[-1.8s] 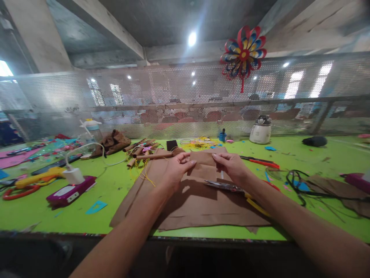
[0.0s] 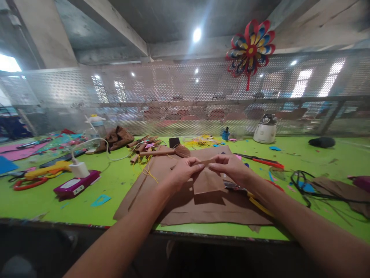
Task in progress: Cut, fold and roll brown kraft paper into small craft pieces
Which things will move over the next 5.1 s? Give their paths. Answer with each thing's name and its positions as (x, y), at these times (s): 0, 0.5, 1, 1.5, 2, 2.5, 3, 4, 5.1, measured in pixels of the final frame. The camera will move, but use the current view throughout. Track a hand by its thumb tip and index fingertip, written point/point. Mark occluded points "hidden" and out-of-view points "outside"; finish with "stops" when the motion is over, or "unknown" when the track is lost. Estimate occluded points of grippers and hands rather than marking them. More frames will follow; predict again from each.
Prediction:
small creased brown paper piece: (208, 178) (209, 176) (211, 177) (210, 181) (209, 177) (208, 176) (206, 172) (208, 158) (211, 179)
left hand: (206, 166)/(202, 171) (203, 166)/(201, 163) (204, 167)/(202, 164) unknown
right hand: (211, 166)/(210, 167) (211, 165)/(211, 164) (212, 165)/(209, 163) (211, 167)/(208, 165) (212, 166)/(213, 166) (211, 165)/(211, 164) (213, 159)/(218, 169) (221, 161)/(216, 164) (211, 164)/(210, 166)

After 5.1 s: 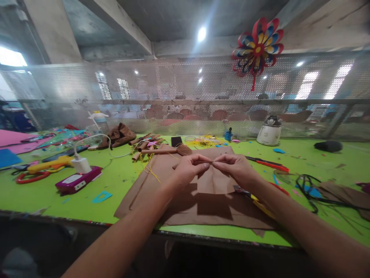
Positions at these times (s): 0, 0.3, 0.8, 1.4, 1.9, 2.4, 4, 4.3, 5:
small creased brown paper piece: (214, 179) (216, 180) (216, 179) (216, 180) (213, 183) (213, 179) (244, 139) (263, 162) (254, 162)
left hand: (212, 166)/(212, 164) (211, 168)/(212, 166) (211, 165)/(211, 163) (208, 166)/(206, 165) (211, 167)/(205, 175) (210, 165)/(206, 173) unknown
right hand: (215, 164)/(213, 166) (216, 167)/(214, 164) (217, 165)/(217, 161) (218, 166)/(218, 162) (215, 169)/(214, 167) (220, 167)/(215, 161) (247, 131)/(244, 137) (260, 153)/(269, 158) (245, 160)/(251, 164)

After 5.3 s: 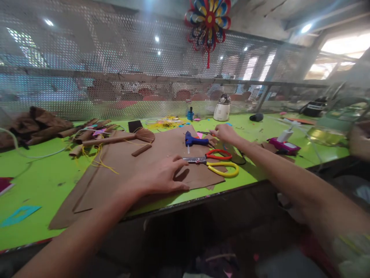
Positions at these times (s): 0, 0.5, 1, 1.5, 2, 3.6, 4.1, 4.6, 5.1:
small smooth brown paper rectangle: hidden hidden hidden hidden (220, 206) (165, 150) (174, 150) (172, 146) (170, 148)
large brown kraft paper sheet: (153, 163) (154, 164) (153, 164) (150, 169) (151, 169) (155, 181) stops
left hand: (188, 186)/(187, 170) (183, 183)/(184, 189) (188, 184)/(187, 191) (189, 185)/(192, 188) (191, 184)/(190, 187) unknown
right hand: (210, 132)/(215, 136) (219, 190)/(223, 193) (213, 190)/(214, 191) (222, 188)/(219, 192) (242, 234)/(228, 237) (173, 145)/(176, 152) (179, 138)/(181, 142) (179, 138)/(178, 144) (178, 139)/(180, 148)

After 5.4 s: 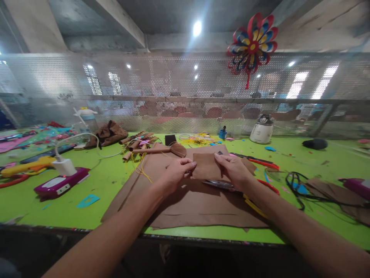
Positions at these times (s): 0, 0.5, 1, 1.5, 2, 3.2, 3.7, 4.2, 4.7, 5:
small smooth brown paper rectangle: (206, 166) (209, 177) (206, 186) (205, 182) (208, 180) (207, 181) (215, 194) (216, 195) (214, 194) (210, 185)
left hand: (199, 165)/(195, 170) (203, 172)/(201, 175) (198, 159)/(202, 169) (204, 170)/(199, 171) (201, 171)/(200, 169) unknown
right hand: (215, 156)/(216, 167) (214, 166)/(210, 161) (209, 172)/(208, 175) (209, 172)/(210, 169) (211, 169)/(213, 166) (210, 167)/(212, 169) (207, 175)/(209, 176) (205, 174)/(208, 178) (206, 172)/(208, 176) (212, 160)/(208, 169)

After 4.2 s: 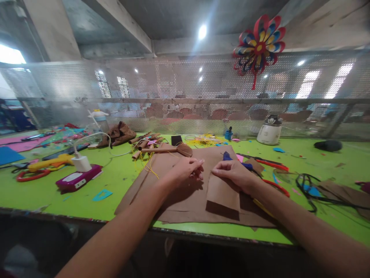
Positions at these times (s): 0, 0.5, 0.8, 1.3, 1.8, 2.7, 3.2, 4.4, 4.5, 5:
small smooth brown paper rectangle: (223, 192) (221, 191) (217, 183) (216, 179) (215, 173) (214, 174) (213, 171) (215, 168) (213, 166) (213, 175)
left hand: (207, 162)/(205, 173) (213, 178)/(205, 183) (208, 173)/(202, 177) (206, 170)/(202, 176) (203, 166)/(200, 170) (209, 166)/(213, 162) (208, 167)/(208, 164) (210, 169)/(209, 164) (207, 165)/(204, 165) (210, 166)/(207, 168)
right hand: (212, 172)/(215, 176) (213, 170)/(215, 174) (219, 159)/(215, 168) (216, 164)/(218, 172) (217, 163)/(218, 166) (217, 166)/(216, 164) (219, 162)/(219, 160) (221, 161)/(221, 158) (221, 161)/(223, 159) (217, 166)/(213, 164)

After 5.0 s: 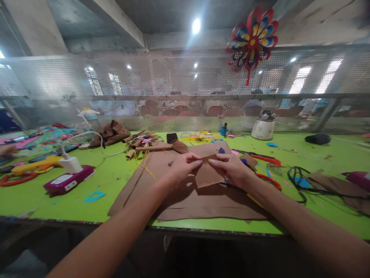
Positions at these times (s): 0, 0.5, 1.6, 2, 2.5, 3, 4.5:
left hand: (205, 163)/(202, 165) (206, 164)/(204, 162) (201, 160)/(205, 162) (208, 166)/(204, 172) (206, 165)/(203, 171) (204, 161)/(202, 168) (207, 166)/(203, 176)

